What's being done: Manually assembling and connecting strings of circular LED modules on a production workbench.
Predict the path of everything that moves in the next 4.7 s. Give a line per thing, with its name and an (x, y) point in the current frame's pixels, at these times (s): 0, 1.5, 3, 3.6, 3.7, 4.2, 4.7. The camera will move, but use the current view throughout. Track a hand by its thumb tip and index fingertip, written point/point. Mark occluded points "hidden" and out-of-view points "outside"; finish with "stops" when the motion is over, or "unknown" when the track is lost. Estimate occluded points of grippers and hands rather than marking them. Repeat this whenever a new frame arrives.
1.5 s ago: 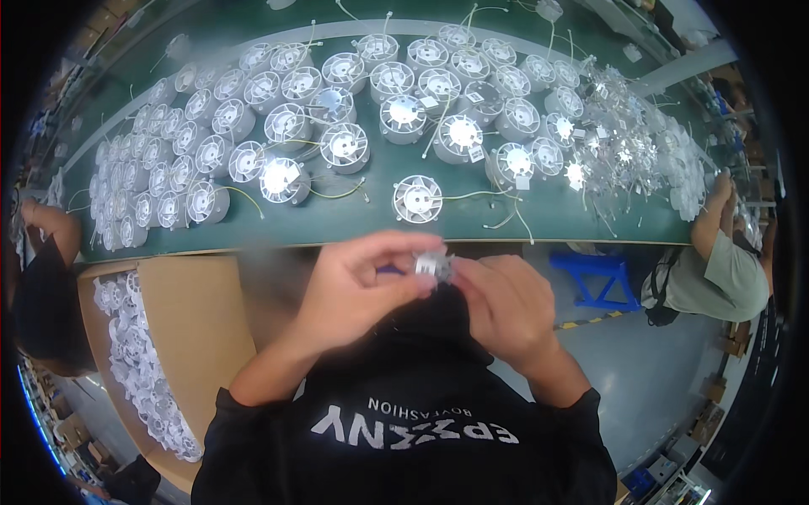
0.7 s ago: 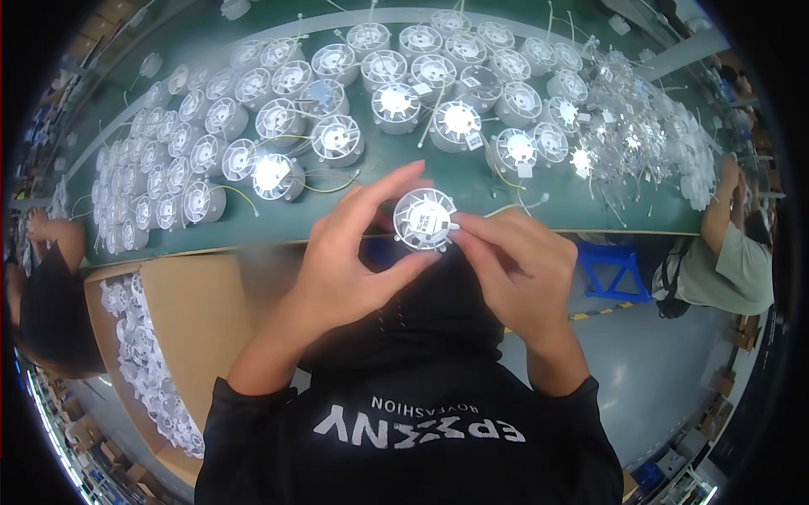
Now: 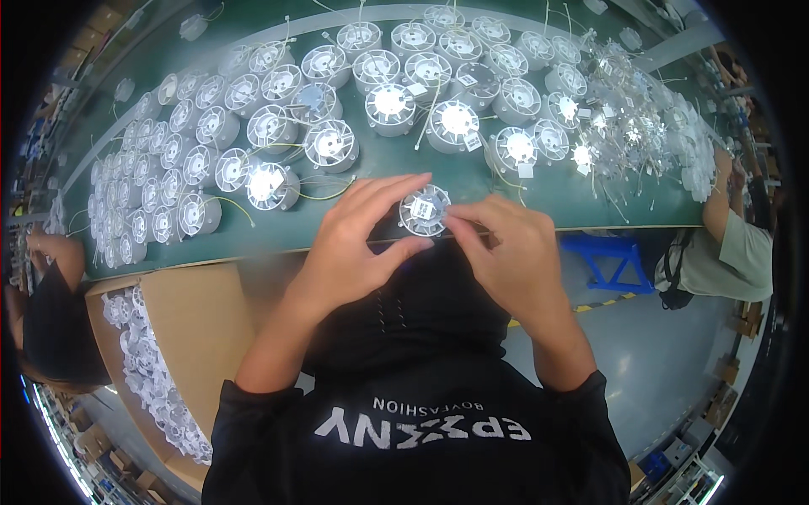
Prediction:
round white plastic housing: (425, 211) (417, 224) (437, 233) (419, 207) (416, 203) (419, 205) (403, 213)
star-shaped LED board with wire: (429, 207) (416, 227) (436, 231) (420, 202) (417, 199) (421, 199) (405, 207)
left hand: (417, 242)/(426, 177) (397, 255)/(412, 200) (435, 237)/(445, 189) (418, 202)/(438, 169) (408, 196)/(423, 158) (407, 194)/(424, 158) (389, 204)/(406, 164)
right hand: (460, 222)/(455, 211) (453, 238)/(434, 182) (458, 250)/(455, 195) (431, 226)/(432, 176) (429, 222)/(431, 167) (434, 218)/(433, 167) (419, 224)/(419, 172)

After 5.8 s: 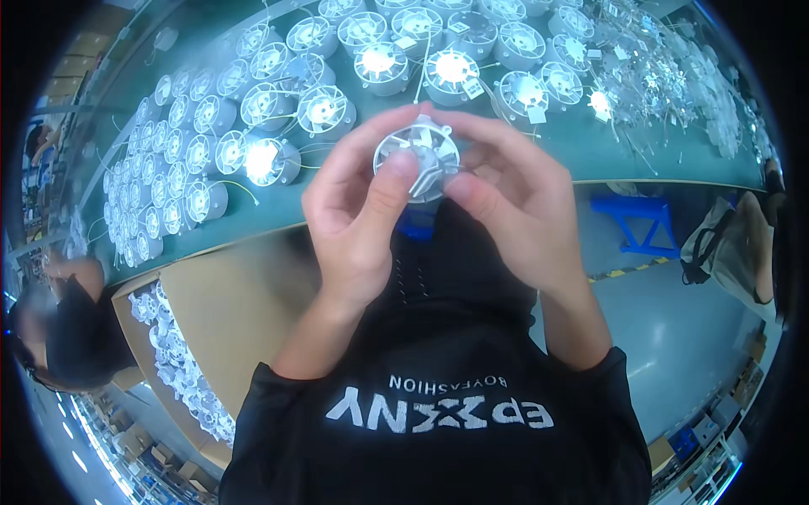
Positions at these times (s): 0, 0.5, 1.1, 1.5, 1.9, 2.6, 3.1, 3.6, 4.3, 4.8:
round white plastic housing: (416, 162) (438, 153) (425, 144) (431, 145) (428, 146) (424, 143) (426, 143) (438, 150) (478, 152) hidden
star-shaped LED board with wire: (418, 163) (441, 152) (428, 138) (432, 142) (430, 143) (425, 140) (427, 142) (440, 147) (477, 148) hidden
left hand: (404, 162)/(406, 105) (429, 163)/(437, 96) (413, 158)/(417, 127) (421, 154)/(426, 126) (422, 155)/(424, 127) (413, 143)/(417, 119) (417, 150)/(419, 123) (430, 159)/(420, 111) (468, 167)/(467, 111) (299, 117)/(240, 9)
right hand: (461, 172)/(453, 111) (472, 166)/(456, 117) (458, 155)/(443, 115) (460, 167)/(451, 155) (455, 159)/(455, 150) (444, 136)/(448, 128) (446, 136)/(446, 124) (456, 147)/(445, 120) (503, 163)/(507, 146) (499, 145)/(497, 136)

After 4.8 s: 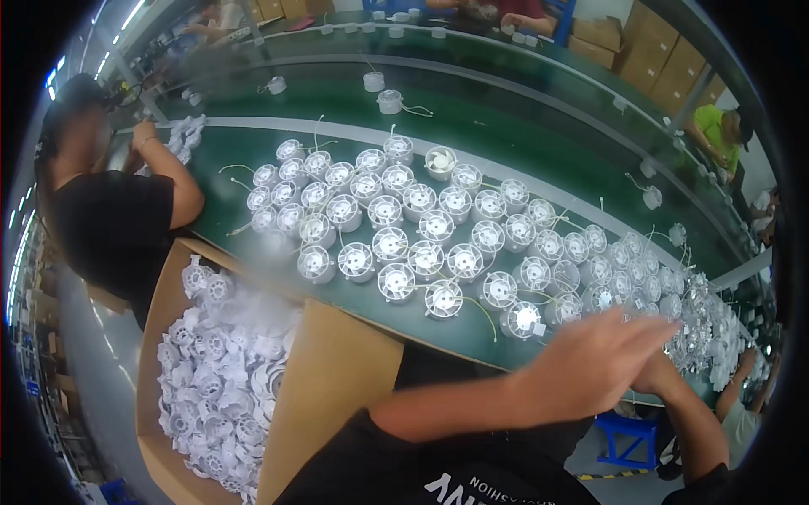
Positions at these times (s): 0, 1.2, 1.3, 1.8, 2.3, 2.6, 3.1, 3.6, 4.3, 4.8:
round white plastic housing: hidden (618, 358) (617, 355) (621, 360) (619, 345) (618, 351) (608, 361) (600, 361) (594, 353) (599, 356)
star-shaped LED board with wire: hidden (622, 357) (622, 354) (624, 359) (623, 344) (621, 349) (611, 354) (601, 360) (595, 352) (601, 356)
round white plastic housing: (648, 167) (648, 167) (648, 167) (648, 167) (620, 141) (600, 210) (562, 212) stops
left hand: (634, 350)/(670, 315) (317, 144)/(334, 127) (313, 153)/(334, 140) (578, 103)/(604, 108) (545, 127)/(562, 128) (549, 213)/(564, 222) (595, 372)/(630, 342) (582, 379)/(599, 350) (597, 369)/(597, 345) (598, 378)/(601, 350)
right hand: (610, 370)/(610, 364) (617, 381)/(618, 369) (619, 383)/(619, 373) (607, 392)/(609, 381) (608, 374)/(607, 367) (615, 365)/(618, 362) (603, 362)/(608, 360) (600, 369)/(611, 368) (596, 367)/(608, 361) (599, 369)/(605, 368)

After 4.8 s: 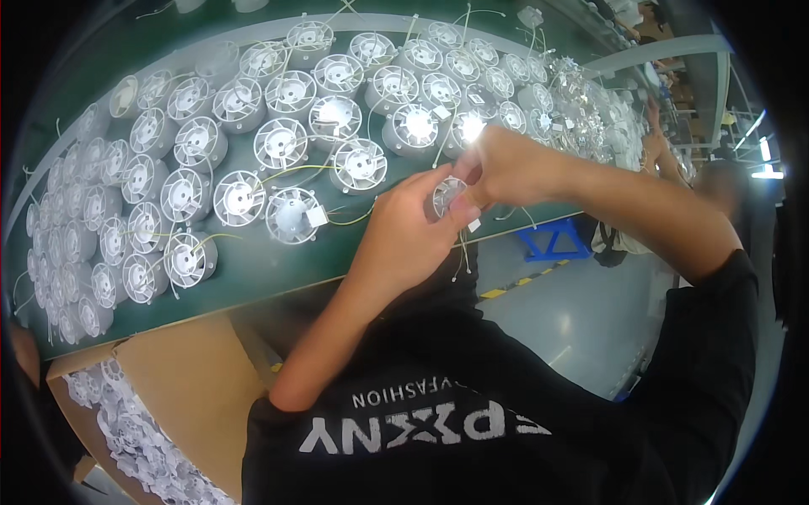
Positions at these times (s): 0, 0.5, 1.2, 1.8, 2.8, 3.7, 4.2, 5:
round white plastic housing: (450, 198) (455, 193) (472, 213) (484, 232) (207, 4) outside stops
star-shaped LED board with wire: (451, 197) (461, 203) (477, 213) (489, 231) outside outside stops
round white plastic housing: hidden hidden hidden hidden (552, 30) (552, 30) (552, 30) (482, 24)
left hand: (466, 221)/(452, 182) (458, 221)/(458, 179) (438, 235)/(446, 180) (459, 246)/(442, 191) (207, 0)/outside (393, 276)/(441, 259) (385, 281)/(418, 265) (395, 259)/(424, 244)
right hand: (461, 209)/(471, 204) (471, 214)/(466, 209) (471, 237)/(456, 203) (490, 240)/(482, 181) (542, 197)/(551, 181) (594, 182)/(588, 179) (571, 34)/(567, 16) (479, 26)/outside

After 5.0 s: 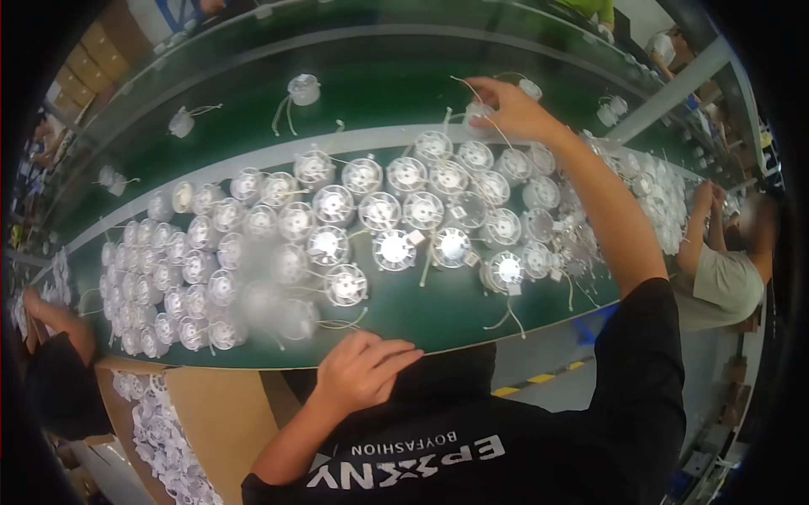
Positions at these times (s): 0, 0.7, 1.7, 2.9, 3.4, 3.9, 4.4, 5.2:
round white plastic housing: (479, 119) (460, 143) (460, 143) (460, 143) (460, 143) hidden hidden hidden
round white plastic housing: (530, 90) (479, 78) hidden hidden hidden hidden hidden hidden
star-shaped LED board with wire: hidden hidden hidden hidden (622, 231) (509, 293) (386, 353) (363, 368)
left hand: (386, 358)/(410, 349) (387, 363)/(409, 352) (387, 355)/(410, 350) (381, 362)/(403, 355) (382, 361)/(405, 354) (404, 370)/(416, 341) (384, 372)/(351, 325) (353, 385)/(335, 339)
right hand: (481, 119)/(465, 80) (476, 81)/(475, 68) (622, 315)/(625, 296) (606, 258)/(604, 232) (618, 236)/(618, 226) (513, 312)/(506, 288) (409, 373)/(394, 349) (426, 380)/(418, 373)

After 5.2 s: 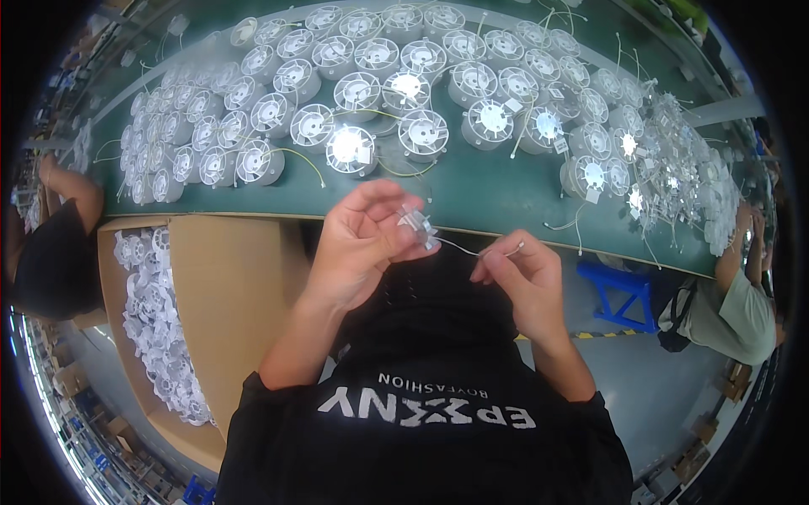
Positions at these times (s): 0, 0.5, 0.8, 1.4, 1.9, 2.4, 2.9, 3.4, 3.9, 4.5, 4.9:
star-shaped LED board with wire: (418, 227) (433, 239) (432, 237) (476, 270) (582, 253) (544, 202) (592, 202) (481, 196) (499, 214) (493, 218) (483, 231)
round white plastic housing: (422, 134) (422, 134) (422, 134) (422, 134) (496, 194) (490, 219) (481, 203) (478, 198) (483, 213) (483, 218) (485, 222)
left hand: (403, 242)/(395, 184) (431, 255)/(422, 210) (430, 251)/(424, 215) (422, 165)/(421, 139) (474, 220)/(489, 195) (479, 244)/(497, 191) (474, 228)/(481, 169) (468, 232)/(479, 169) (487, 258)/(500, 183) (486, 265)/(498, 186) (475, 267)/(490, 185)
right hand: (485, 265)/(478, 253) (458, 262)/(451, 226) (466, 256)/(459, 236) (486, 287)/(479, 286) (562, 249)/(548, 241) (548, 219)/(534, 211) (586, 215)/(580, 205) (508, 218)/(505, 206) (530, 235)/(525, 225) (527, 241)/(523, 231) (521, 248)/(520, 238)

